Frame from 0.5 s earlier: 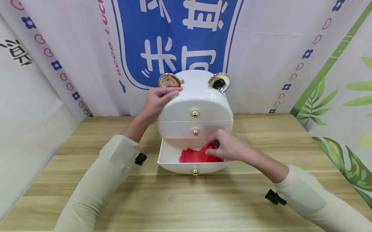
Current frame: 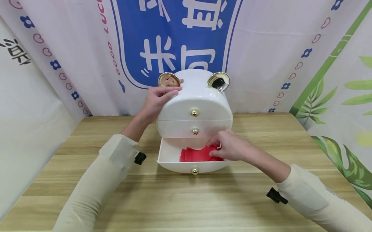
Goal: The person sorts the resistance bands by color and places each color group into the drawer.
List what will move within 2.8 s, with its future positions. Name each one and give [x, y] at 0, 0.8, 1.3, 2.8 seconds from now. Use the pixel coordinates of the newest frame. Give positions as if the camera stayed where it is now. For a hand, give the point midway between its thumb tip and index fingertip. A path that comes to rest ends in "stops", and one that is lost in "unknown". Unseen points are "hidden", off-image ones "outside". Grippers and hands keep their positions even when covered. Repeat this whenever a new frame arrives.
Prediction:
white drawer with gold knob: [194, 160] [194, 160] [194, 160] [194, 147]
right hand: [204, 152] [199, 177] [188, 179] [187, 156]

